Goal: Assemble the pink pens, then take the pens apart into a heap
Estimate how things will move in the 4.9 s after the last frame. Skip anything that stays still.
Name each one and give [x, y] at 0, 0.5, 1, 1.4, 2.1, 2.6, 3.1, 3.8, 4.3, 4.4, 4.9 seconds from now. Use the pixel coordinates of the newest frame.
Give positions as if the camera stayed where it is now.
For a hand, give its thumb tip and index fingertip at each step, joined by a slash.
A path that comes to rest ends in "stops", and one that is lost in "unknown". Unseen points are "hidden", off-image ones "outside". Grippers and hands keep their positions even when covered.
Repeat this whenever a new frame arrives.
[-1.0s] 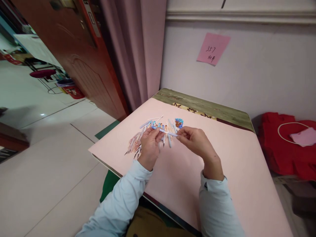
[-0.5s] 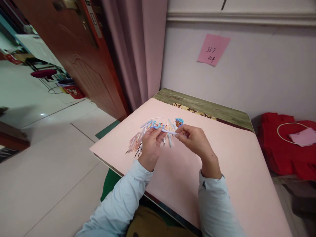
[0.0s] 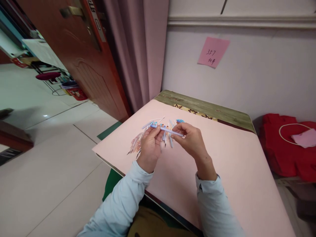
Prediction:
translucent pen with blue end: [169, 131] [166, 131] [192, 131] stops
left hand: [160, 127]/[157, 125] [160, 126]/[157, 125] [196, 130]/[191, 127] [195, 129]/[193, 128] [191, 128]/[189, 127] [191, 128]/[189, 127] [193, 128]/[191, 131] [193, 127]/[193, 131] [195, 129]/[196, 133] [195, 128]/[197, 133] [195, 128]/[193, 132]
right hand: [173, 135]/[174, 133] [172, 131]/[174, 141] [191, 138]/[195, 140] [195, 135]/[190, 140] [197, 133]/[191, 140] [195, 133]/[190, 140] [190, 136]/[192, 139] [192, 134]/[189, 140] stops

